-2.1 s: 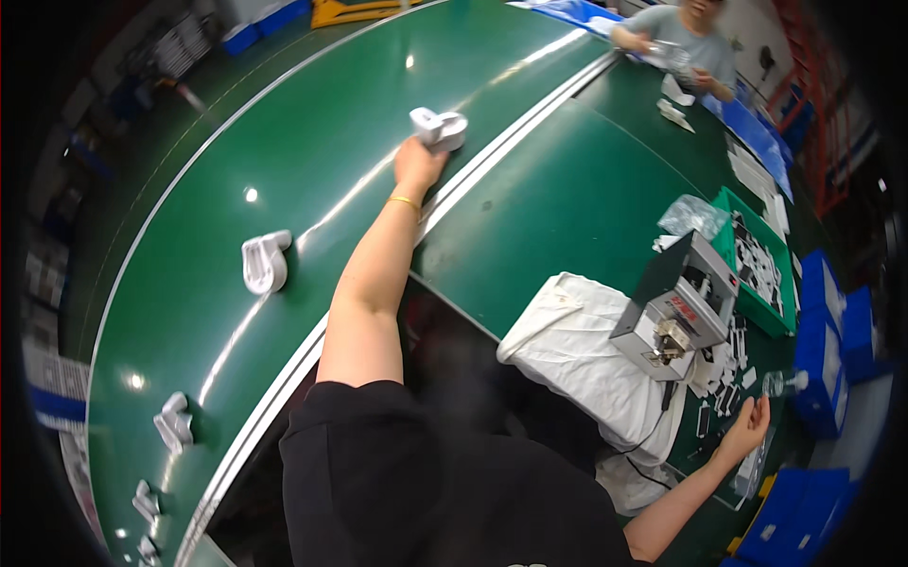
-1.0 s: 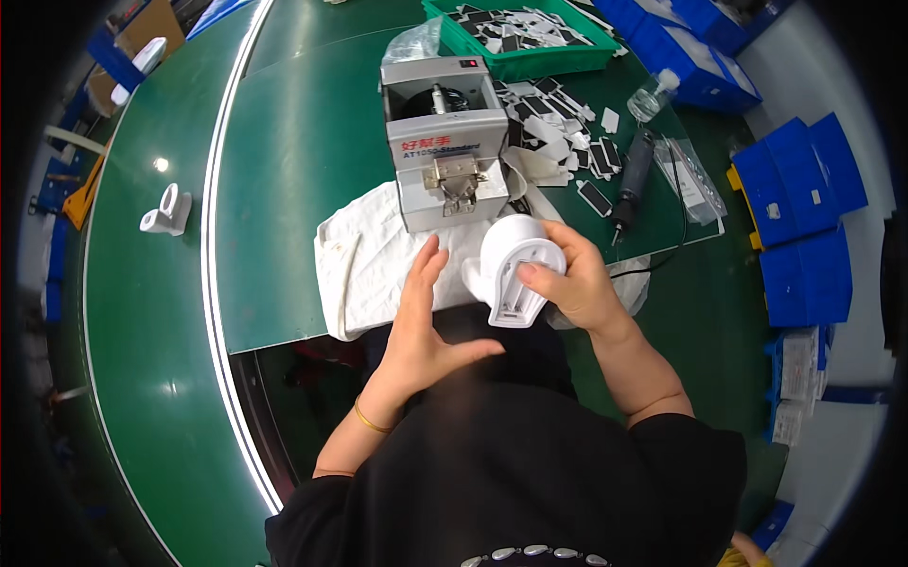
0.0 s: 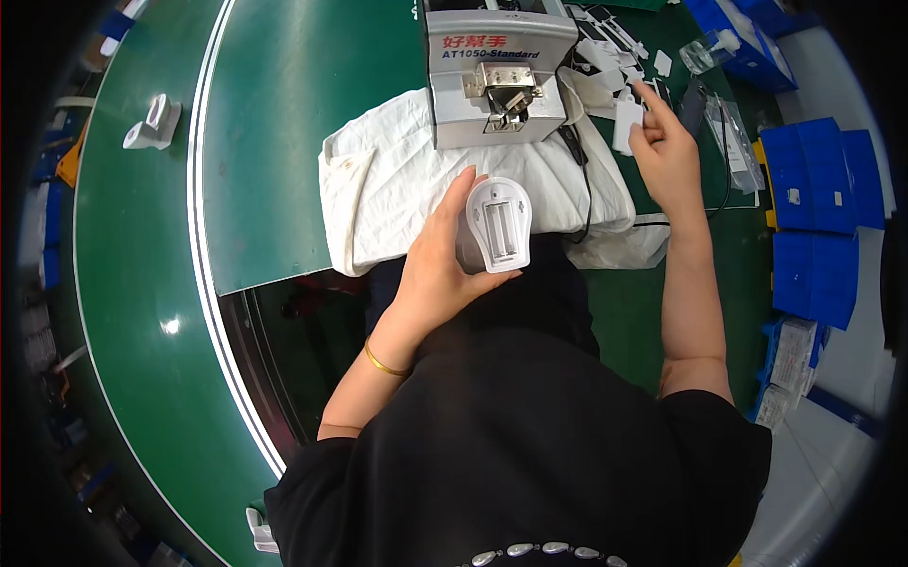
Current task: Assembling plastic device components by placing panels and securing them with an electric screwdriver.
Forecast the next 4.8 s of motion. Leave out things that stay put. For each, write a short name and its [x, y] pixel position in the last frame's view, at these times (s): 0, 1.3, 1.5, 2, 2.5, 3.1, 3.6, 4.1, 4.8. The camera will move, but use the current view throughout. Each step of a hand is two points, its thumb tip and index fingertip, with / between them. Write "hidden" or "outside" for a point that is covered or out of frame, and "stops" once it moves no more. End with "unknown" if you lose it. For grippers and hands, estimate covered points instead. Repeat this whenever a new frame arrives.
white plastic device housing: [497, 224] [515, 247] [521, 243] [498, 226] [503, 227] [510, 223] [513, 224] [517, 226] [509, 224]
white battery cover panel: [627, 125] [525, 275] [526, 255] [500, 233] [504, 235] [507, 230] [512, 238] stops
dark electric screwdriver: [691, 111] [691, 111] [691, 111] [699, 131] [659, 17] [595, 2] [643, 121] [610, 109] [628, 81]
left hand: [512, 272]/[470, 169] [510, 265]/[478, 178] [540, 302]/[506, 177] [508, 262]/[484, 177] [506, 263]/[489, 201] [506, 267]/[487, 198] [496, 272]/[521, 213] stops
right hand: [634, 132]/[636, 99] [523, 254]/[524, 173] [533, 225]/[534, 155] [693, 122]/[685, 114] [706, 93]/outside outside [593, 120]/[615, 7] [547, 125]/[571, 29] [523, 117]/[543, 43]

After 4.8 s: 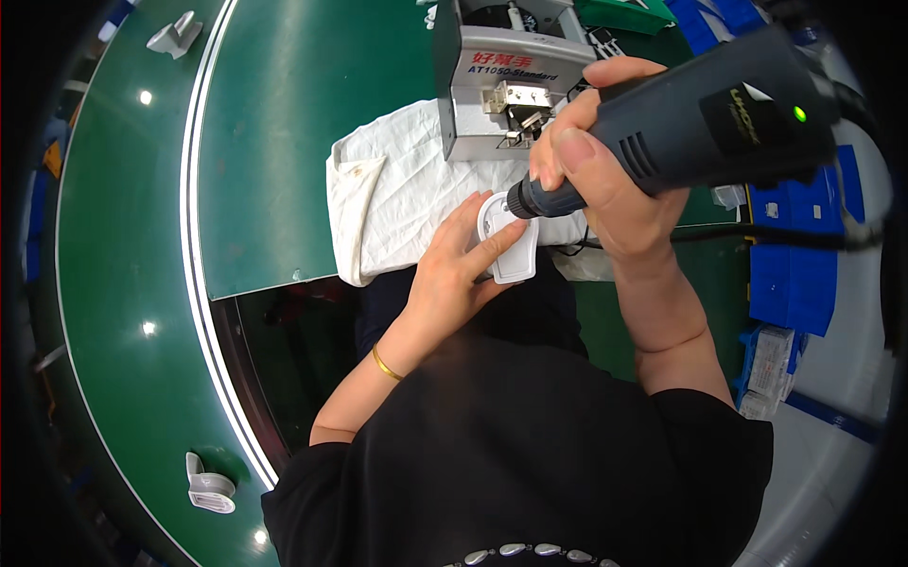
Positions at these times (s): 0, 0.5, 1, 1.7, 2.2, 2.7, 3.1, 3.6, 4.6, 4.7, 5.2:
white plastic device housing: [506, 238] [493, 240] [483, 242] [630, 267] [591, 244] [524, 226] [512, 230] [484, 242] stops
white battery cover panel: [514, 252] [498, 256] [490, 256] [628, 264] [594, 246] [532, 230] [517, 238] [488, 249] stops
dark electric screwdriver: [674, 130] [689, 148] [681, 152] stops
small off-white wiping rag: [593, 115] [593, 115] [580, 113] [662, 178] [699, 96] [719, 63] [720, 62] [511, 271] [500, 230] [498, 273] [509, 232]
left hand: [495, 282]/[525, 224] [494, 277]/[515, 229] [487, 279]/[502, 224] [618, 315]/[636, 196] [585, 294]/[581, 161] [540, 289]/[489, 148] [524, 285]/[467, 164] [494, 275]/[441, 183] [498, 274]/[447, 184] stops
right hand: [559, 143]/[584, 76] [684, 123]/[686, 125] [585, 116]/[587, 106] [629, 190]/[626, 174] [683, 105]/[684, 87] [716, 60]/[712, 55] [718, 56]/[718, 52] [546, 282]/[528, 273] [522, 234]/[512, 229] [525, 270]/[515, 266] [529, 244]/[522, 241]

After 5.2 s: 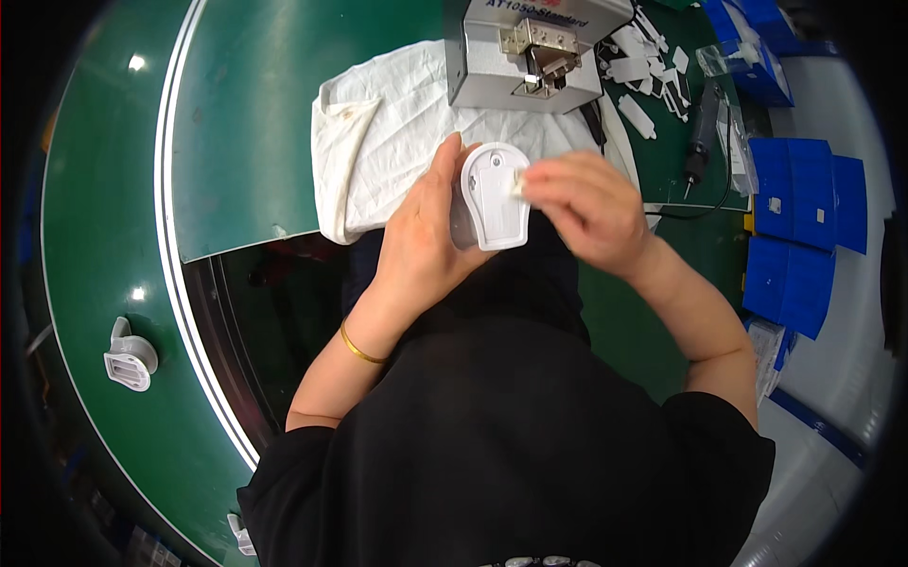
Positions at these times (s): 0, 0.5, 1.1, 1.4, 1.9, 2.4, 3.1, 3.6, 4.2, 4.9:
white plastic device housing: [494, 196] [496, 197] [496, 195] [494, 197] [467, 163] [129, 106] [122, 56] stops
white plastic device housing: [130, 357] [130, 357] [130, 357] [130, 357] [130, 357] [130, 357] [243, 189] [556, 183] [525, 195] [536, 208]
white battery cover panel: hidden hidden hidden hidden hidden hidden hidden hidden [626, 114] [540, 226]
small off-white wiping rag: [522, 186] [513, 172] [517, 163] [653, 58] [630, 80] stops
left hand: [497, 229]/[453, 131] [495, 234]/[457, 133] [493, 237]/[454, 130] [504, 250]/[438, 116] [416, 189]/[353, 84] [145, 110]/[121, 129] [191, 185]/[221, 120] [538, 247]/[518, 113] [532, 261]/[504, 137] unknown
right hand: [541, 204]/[535, 199] [539, 180]/[526, 172] [539, 179]/[525, 171] [665, 80]/[668, 63] [485, 221]/[480, 155] [465, 195]/[442, 142] [346, 327]/[298, 184] [608, 60]/[616, 41] [637, 123]/[625, 91] [542, 216]/[545, 194]

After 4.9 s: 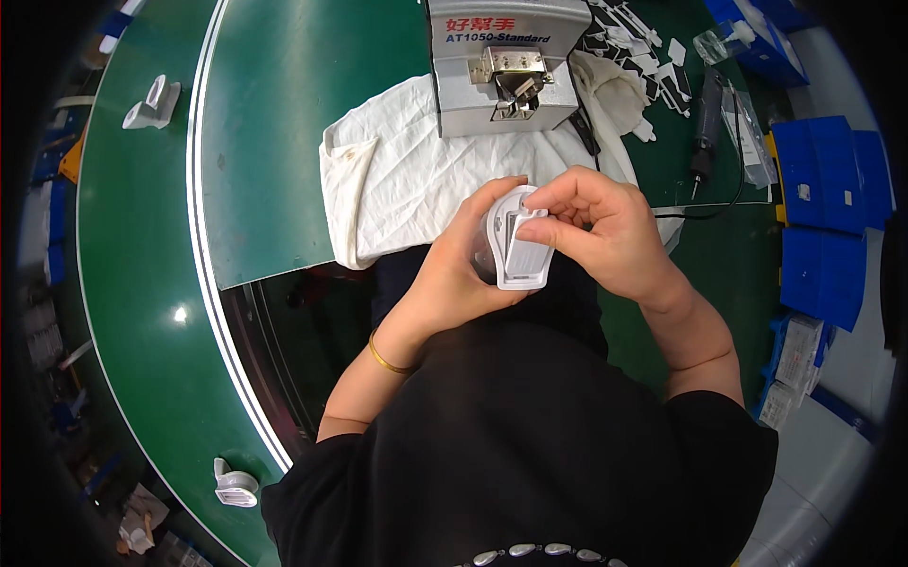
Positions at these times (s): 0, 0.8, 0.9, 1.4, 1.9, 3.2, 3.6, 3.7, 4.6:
white plastic device housing: [513, 231] [523, 246] [525, 238] [506, 216] [510, 220] [501, 217] [501, 214] [499, 215] [494, 220]
white battery cover panel: [528, 245] [526, 274] [529, 264] [508, 225] [513, 232] [513, 228] [515, 226] [514, 227] [507, 228]
dark electric screwdriver: [707, 123] [707, 123] [707, 123] [708, 121] [730, 59] [701, 124] [691, 124] [684, 118] [711, 79]
right hand: [529, 236]/[530, 214] [530, 249]/[531, 156] [530, 237]/[535, 151] [696, 105]/[723, 105] [741, 44]/outside [592, 98]/outside [547, 118]/outside [541, 125]/[553, 10] [716, 55]/outside

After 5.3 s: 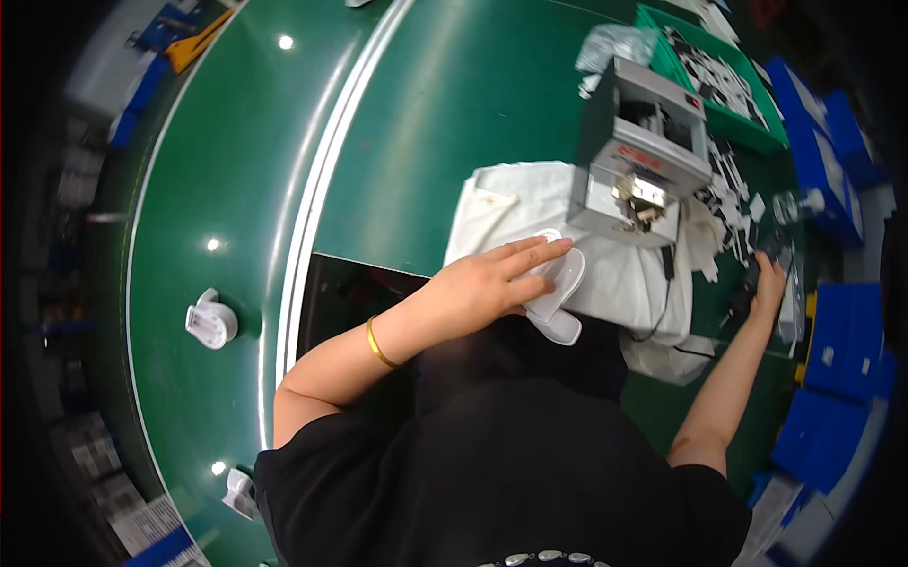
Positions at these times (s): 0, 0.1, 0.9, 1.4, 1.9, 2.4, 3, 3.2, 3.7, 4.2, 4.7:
white plastic device housing: [553, 286] [535, 283] [301, 74] stops
white plastic device housing: [211, 320] [211, 320] [211, 320] [401, 264] [625, 322] [611, 308] [604, 308] [603, 309] [595, 308] [600, 322] [603, 324]
white battery cover panel: hidden hidden hidden hidden hidden hidden [721, 257] [653, 305] [593, 320] [590, 345] [593, 330]
small off-white wiping rag: [699, 234] [699, 234] [699, 234] [699, 234] [699, 234] [705, 208] [668, 243] hidden hidden hidden hidden
left hand: [519, 297]/[540, 288] [501, 293]/[520, 273] [283, 157]/[253, 143] [354, 246]/[376, 210] [589, 363]/[618, 260] [579, 358]/[587, 250] [582, 346]/[588, 246] [585, 348]/[592, 247] [586, 350]/[592, 252] [590, 344]/[579, 250] [582, 372]/[609, 272]
right hand: [758, 252]/[760, 249] [756, 250]/[759, 248] [729, 260]/[742, 231] [457, 358]/[470, 286] [685, 251]/[703, 229] [695, 219]/[701, 215] [728, 263]/[732, 251] [659, 294]/[674, 254] [596, 312]/[602, 288] [604, 326]/[615, 269] [645, 296]/[661, 251]

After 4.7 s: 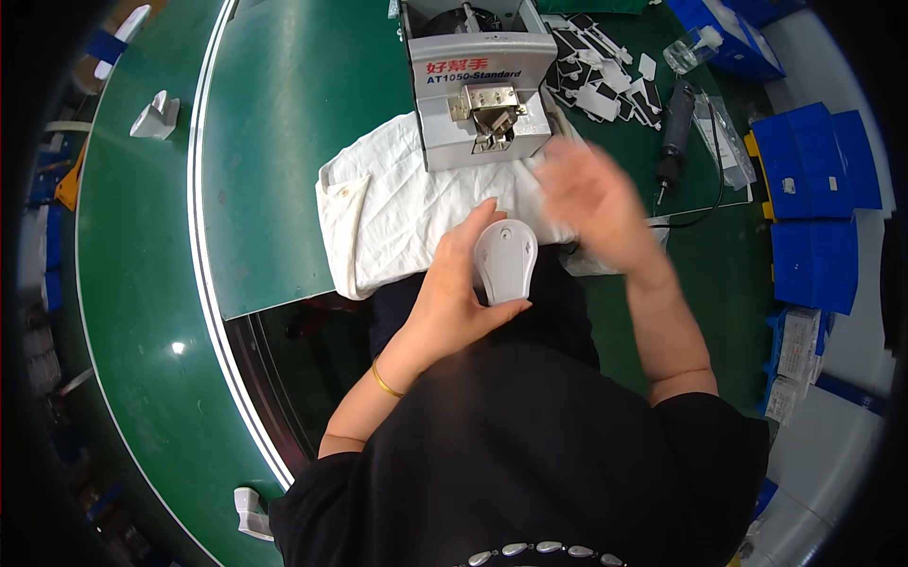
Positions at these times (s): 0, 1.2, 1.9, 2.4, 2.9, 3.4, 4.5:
white plastic device housing: [505, 261] [509, 248] [514, 245] [517, 245] [517, 247] [509, 237] [505, 231]
dark electric screwdriver: [675, 133] outside [624, 171] [614, 174] [599, 158] [619, 143] [613, 121]
left hand: [520, 314]/[493, 202] [517, 292]/[521, 232] [520, 289]/[517, 230] [522, 289]/[519, 236] [523, 286]/[518, 232] [519, 283]/[515, 228] [519, 280]/[514, 226]
right hand: [551, 208]/[551, 153] [521, 28]/outside [584, 160]/[602, 41] [544, 174]/[597, 80] [536, 151]/[560, 60] [529, 150]/[547, 84] [516, 130]/[528, 54]

